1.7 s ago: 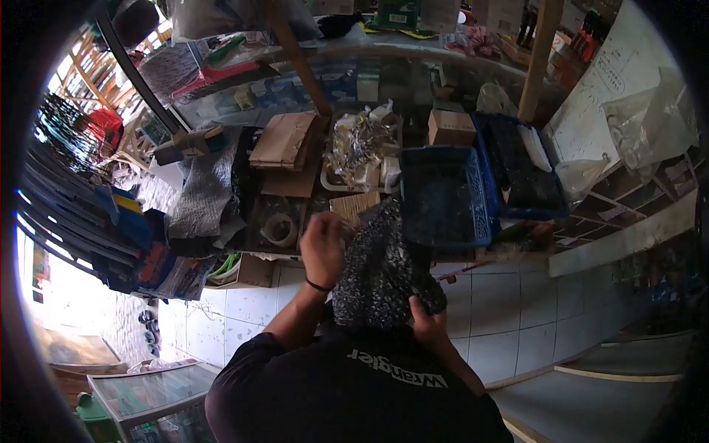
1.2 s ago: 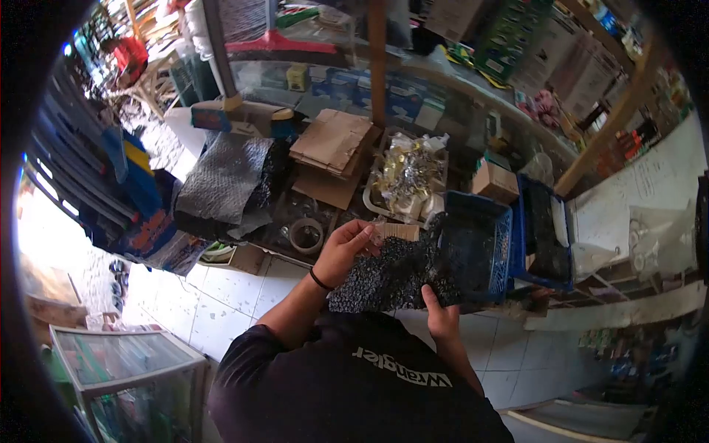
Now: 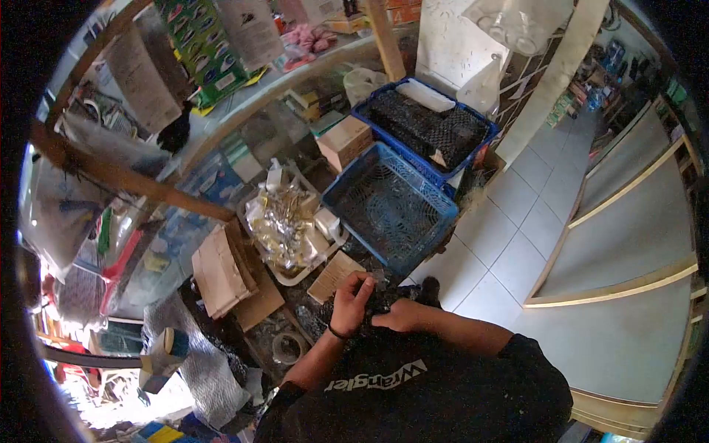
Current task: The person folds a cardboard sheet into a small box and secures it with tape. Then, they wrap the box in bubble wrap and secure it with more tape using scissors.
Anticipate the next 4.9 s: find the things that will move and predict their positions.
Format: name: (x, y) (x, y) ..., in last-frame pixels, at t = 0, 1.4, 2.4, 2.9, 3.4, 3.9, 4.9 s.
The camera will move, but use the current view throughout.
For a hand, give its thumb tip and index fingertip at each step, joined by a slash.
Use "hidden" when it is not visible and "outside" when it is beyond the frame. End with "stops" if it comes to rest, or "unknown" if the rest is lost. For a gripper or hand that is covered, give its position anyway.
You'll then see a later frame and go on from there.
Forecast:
black bubble wrap sheet: (385, 305) (390, 243) (396, 229) (402, 236) (398, 234) (373, 251) (282, 354)
scrap of clear tape: (376, 279) (481, 175) (486, 194) (477, 197) (473, 199) (472, 195) hidden
left hand: (371, 279)/(373, 280) (430, 213)/(420, 211) (427, 208)/(422, 207) (428, 213)/(423, 215) (429, 218)/(423, 219) (409, 230)/(404, 231) (252, 379)/(262, 372)
right hand: (371, 321)/(375, 320) (477, 173)/(478, 174) (485, 196)/(488, 190) (479, 203)/(481, 193) (482, 209)/(482, 195) (481, 197)/(482, 187) (314, 345)/(270, 314)

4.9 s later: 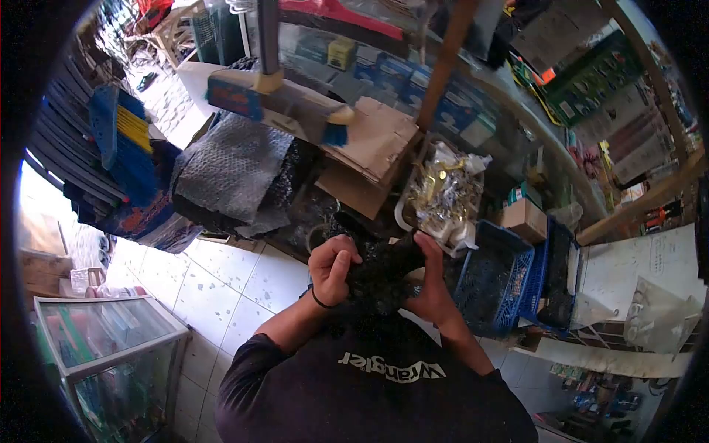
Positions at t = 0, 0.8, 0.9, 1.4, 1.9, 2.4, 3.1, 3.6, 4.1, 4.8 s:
black bubble wrap sheet: (383, 271) (413, 273) (423, 292) (409, 325) (466, 363) (426, 370) (418, 370) (369, 369) (412, 366) (405, 337)
left hand: (343, 253)/(352, 258) (323, 288)/(337, 301) (338, 292)/(374, 308) (410, 321)/(415, 300) (435, 376)/(458, 366) (387, 360)/(373, 333) (382, 359)/(390, 339) (334, 354)/(335, 336) (337, 357)/(343, 345) (339, 330)/(346, 317)
right hand: (392, 292)/(415, 237) (458, 313)/(449, 297) (465, 331)/(456, 314) (423, 391)/(426, 380) (473, 398)/(491, 368) (480, 380)/(485, 362) (472, 377)/(475, 363) (415, 380)/(407, 376) (499, 374)/(492, 352) (474, 363)/(467, 342)

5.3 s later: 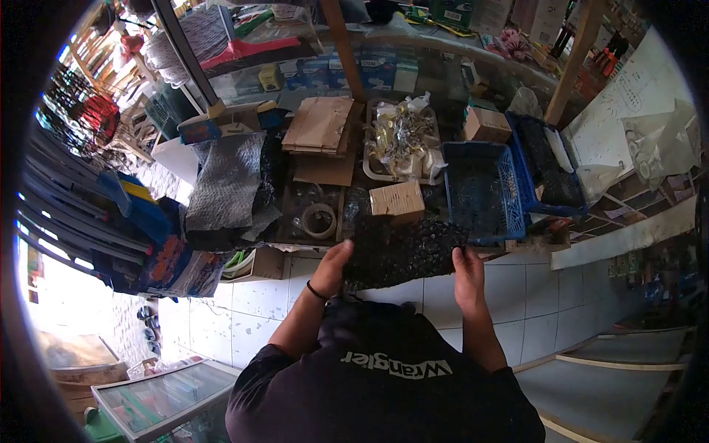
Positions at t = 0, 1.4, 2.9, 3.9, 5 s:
black bubble wrap sheet: (403, 253) (409, 230) (459, 245) (426, 270) (393, 241)
left hand: (353, 241)/(365, 243) (400, 256)/(402, 246) (418, 245)/(391, 245) (399, 278)/(389, 279) (364, 245)/(355, 246)
right hand: (455, 250)/(451, 253) (399, 267)/(409, 255) (501, 268)/(508, 266) (455, 277)/(455, 282) (426, 242)/(430, 248)

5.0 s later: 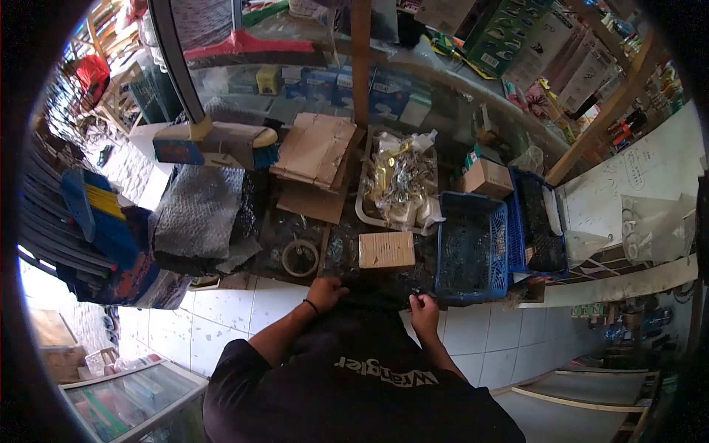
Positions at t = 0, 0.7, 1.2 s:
left hand: (347, 291)/(337, 290) (344, 277)/(341, 280) (338, 276)/(340, 269)
right hand: (411, 296)/(414, 301) (402, 265)/(411, 233) (414, 267)/(416, 229)

